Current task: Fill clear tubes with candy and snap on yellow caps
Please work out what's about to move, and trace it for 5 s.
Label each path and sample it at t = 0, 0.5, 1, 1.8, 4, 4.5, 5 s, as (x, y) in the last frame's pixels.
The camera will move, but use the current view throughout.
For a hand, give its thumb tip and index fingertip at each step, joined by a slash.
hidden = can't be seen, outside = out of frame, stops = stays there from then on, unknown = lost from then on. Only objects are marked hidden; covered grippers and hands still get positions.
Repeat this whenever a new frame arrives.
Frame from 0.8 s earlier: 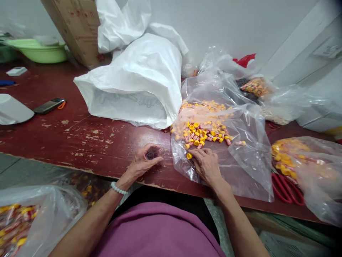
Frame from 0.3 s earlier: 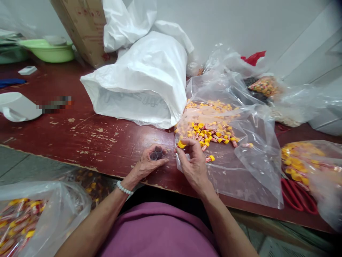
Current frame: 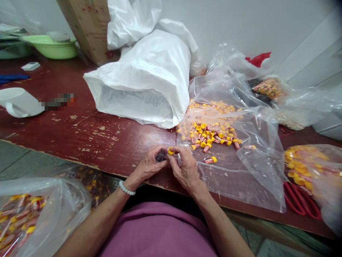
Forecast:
bundle of clear tubes: (161, 155) (159, 155) (160, 154) (161, 157) (160, 157) outside hidden
yellow-capped pink candy piece: (211, 161) (211, 161) (209, 151) (171, 154) hidden hidden hidden
left hand: (171, 160)/(169, 154) (169, 159)/(167, 156) (170, 161)/(166, 157) (173, 162)/(172, 155) (170, 161)/(165, 158) (2, 205)/outside outside
right hand: (172, 155)/(170, 151) (166, 161)/(168, 153) (208, 160)/(204, 152) (167, 157)/(165, 145) (163, 169)/(163, 155) unknown

